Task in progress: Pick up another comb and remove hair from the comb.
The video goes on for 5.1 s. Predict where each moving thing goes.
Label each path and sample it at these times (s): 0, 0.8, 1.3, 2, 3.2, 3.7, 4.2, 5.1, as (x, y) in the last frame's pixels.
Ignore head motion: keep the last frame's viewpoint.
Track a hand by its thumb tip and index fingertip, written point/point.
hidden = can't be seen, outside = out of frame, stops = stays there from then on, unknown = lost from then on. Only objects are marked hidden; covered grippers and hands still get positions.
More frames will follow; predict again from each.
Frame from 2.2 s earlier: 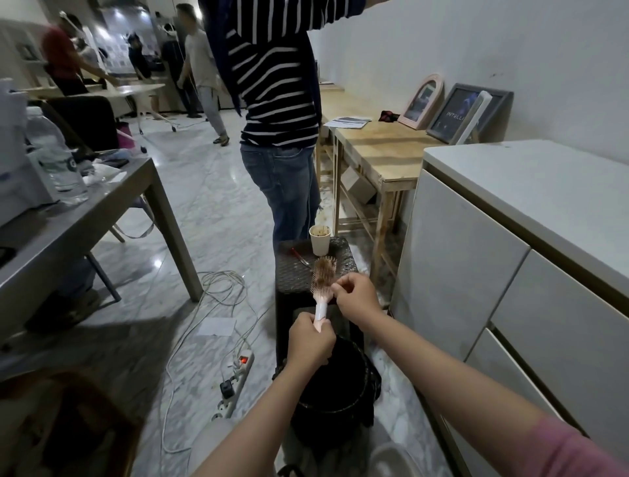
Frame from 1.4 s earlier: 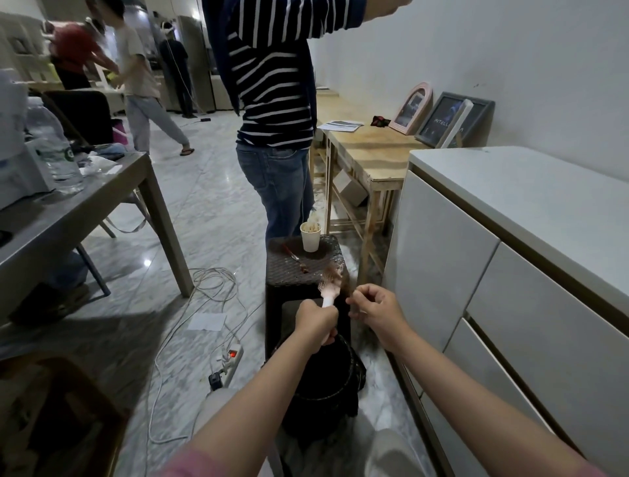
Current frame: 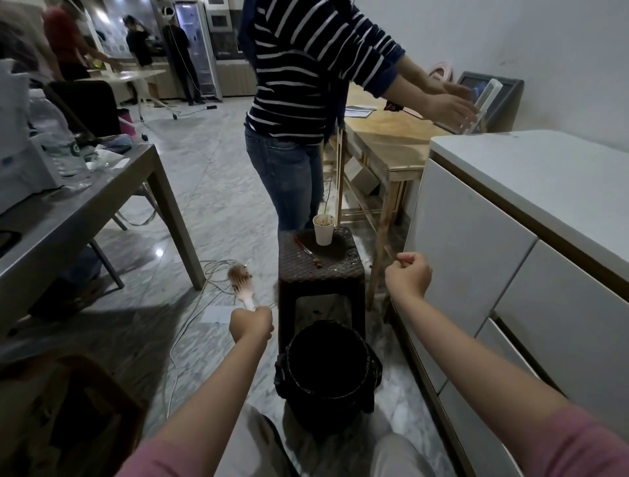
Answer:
pale pink hairbrush: (245, 294) (299, 286) (317, 292) (269, 314) (306, 283) (315, 288) (316, 291) (304, 285)
left hand: (260, 316)/(261, 319) (300, 306)/(300, 316) (315, 313)/(313, 320) (276, 331)/(276, 326) (307, 306)/(308, 318) (314, 313)/(311, 318) (314, 318)/(313, 323) (309, 301)/(312, 301)
right hand: (398, 265)/(398, 257) (357, 295)/(353, 294) (333, 277)/(334, 296) (355, 266)/(357, 273) (324, 263)/(333, 266) (328, 265)/(338, 280) (339, 263)/(345, 269) (337, 298)/(350, 302)

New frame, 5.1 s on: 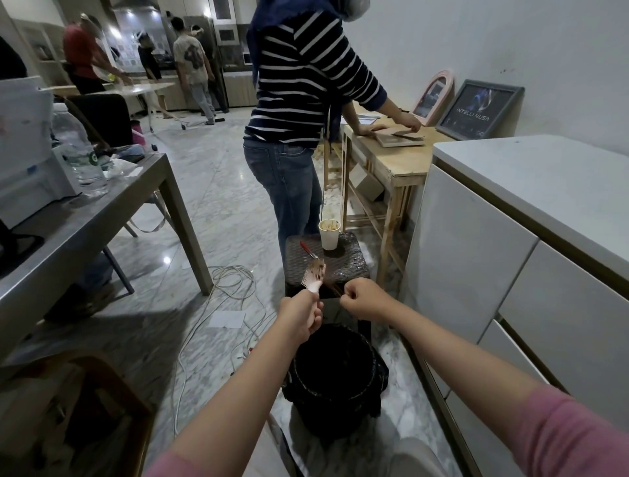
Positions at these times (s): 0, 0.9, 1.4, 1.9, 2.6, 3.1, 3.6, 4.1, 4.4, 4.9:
pale pink hairbrush: (312, 285) (295, 262) (265, 264) (303, 264) (318, 269) (307, 278) (271, 288) (284, 278) (296, 274) (319, 278)
left hand: (317, 300)/(319, 300) (302, 277)/(304, 285) (274, 278)/(275, 285) (308, 282)/(306, 289) (324, 287)/(319, 294) (312, 296)/(314, 304) (284, 306)/(286, 307) (293, 298)/(297, 303) (303, 293)/(305, 302) (325, 300)/(319, 304)
right hand: (344, 298)/(356, 301) (359, 290)/(361, 300) (368, 315)/(363, 310) (343, 268)/(348, 268) (322, 271)/(329, 256) (334, 266)/(332, 264) (377, 257)/(378, 254) (364, 290)/(356, 282) (363, 290)/(355, 284) (328, 271)/(337, 247)

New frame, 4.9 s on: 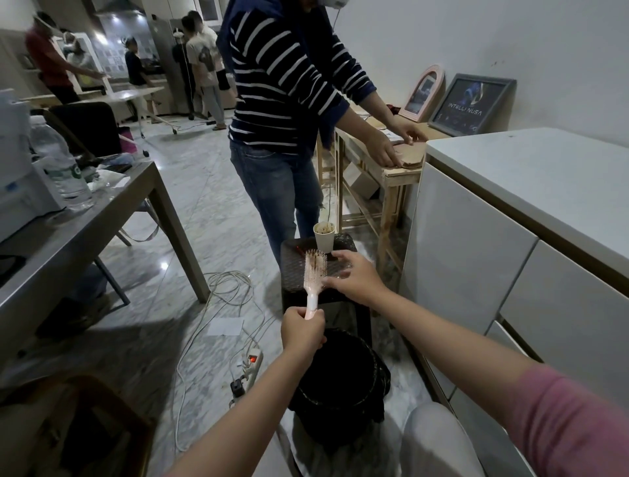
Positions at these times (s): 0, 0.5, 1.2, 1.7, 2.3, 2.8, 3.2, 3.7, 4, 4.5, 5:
pale pink hairbrush: (313, 287) (315, 285) (318, 289) (276, 301) (246, 311) (274, 282) (289, 286) (290, 292) (291, 293) (309, 291) (310, 294)
left hand: (320, 310)/(314, 315) (320, 309)/(313, 312) (321, 312)/(317, 317) (288, 320)/(286, 320) (264, 327)/(261, 329) (284, 303)/(283, 309) (296, 307)/(291, 314) (297, 312)/(293, 318) (298, 313)/(293, 320) (314, 316)/(308, 319) (315, 319)/(309, 324)
right hand: (322, 280)/(331, 254) (333, 280)/(323, 274) (328, 283)/(330, 281) (363, 265)/(364, 259) (373, 256)/(369, 254) (333, 286)/(336, 288) (337, 281)/(334, 282) (325, 284)/(333, 289) (343, 280)/(335, 278) (306, 270)/(321, 248) (319, 267)/(320, 264)

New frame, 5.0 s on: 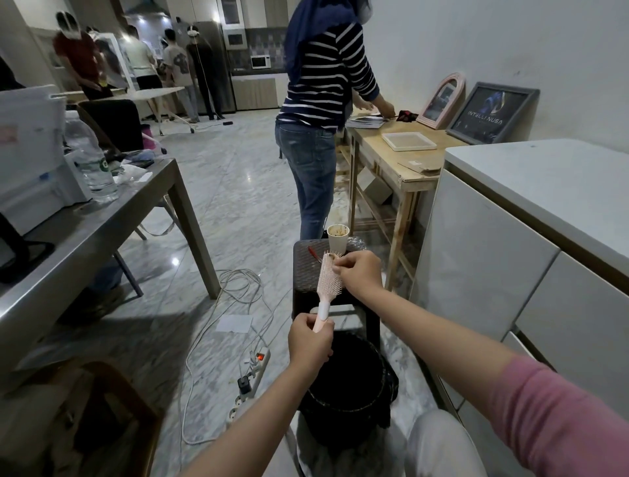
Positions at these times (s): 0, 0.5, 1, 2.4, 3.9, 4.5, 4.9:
pale pink hairbrush: (325, 294) (300, 300) (294, 302) (335, 297) (316, 294) (317, 296) (333, 293)
left hand: (330, 319)/(323, 324) (309, 322)/(309, 328) (302, 323)/(303, 329) (334, 323)/(326, 326) (320, 316)/(317, 322) (320, 319)/(317, 324) (334, 319)/(329, 324)
right hand: (335, 268)/(336, 265) (350, 268)/(350, 265) (360, 277)/(361, 277) (343, 261)/(348, 256) (365, 295)/(356, 294) (352, 287)/(356, 284) (330, 279)/(345, 268)

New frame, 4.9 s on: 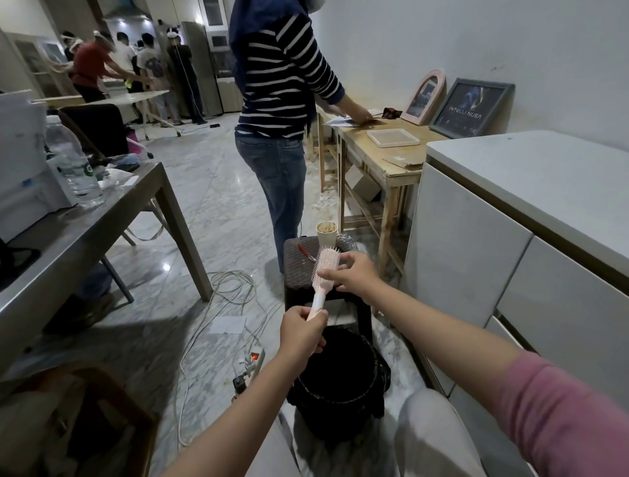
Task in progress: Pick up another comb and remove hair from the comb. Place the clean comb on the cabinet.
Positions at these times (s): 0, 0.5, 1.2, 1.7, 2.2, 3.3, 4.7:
pale pink hairbrush: (321, 286) (314, 285) (306, 291) (291, 306) (293, 296) (460, 166) outside
left hand: (323, 311)/(318, 317) (321, 311)/(313, 314) (309, 314)/(307, 319) (296, 329)/(298, 336) (297, 319)/(294, 325) (463, 191)/(453, 183) outside
right hand: (318, 273)/(333, 263) (318, 282)/(324, 274) (320, 280)/(324, 283) (335, 266)/(342, 265) (337, 292)/(330, 282) (476, 142)/(480, 142) outside

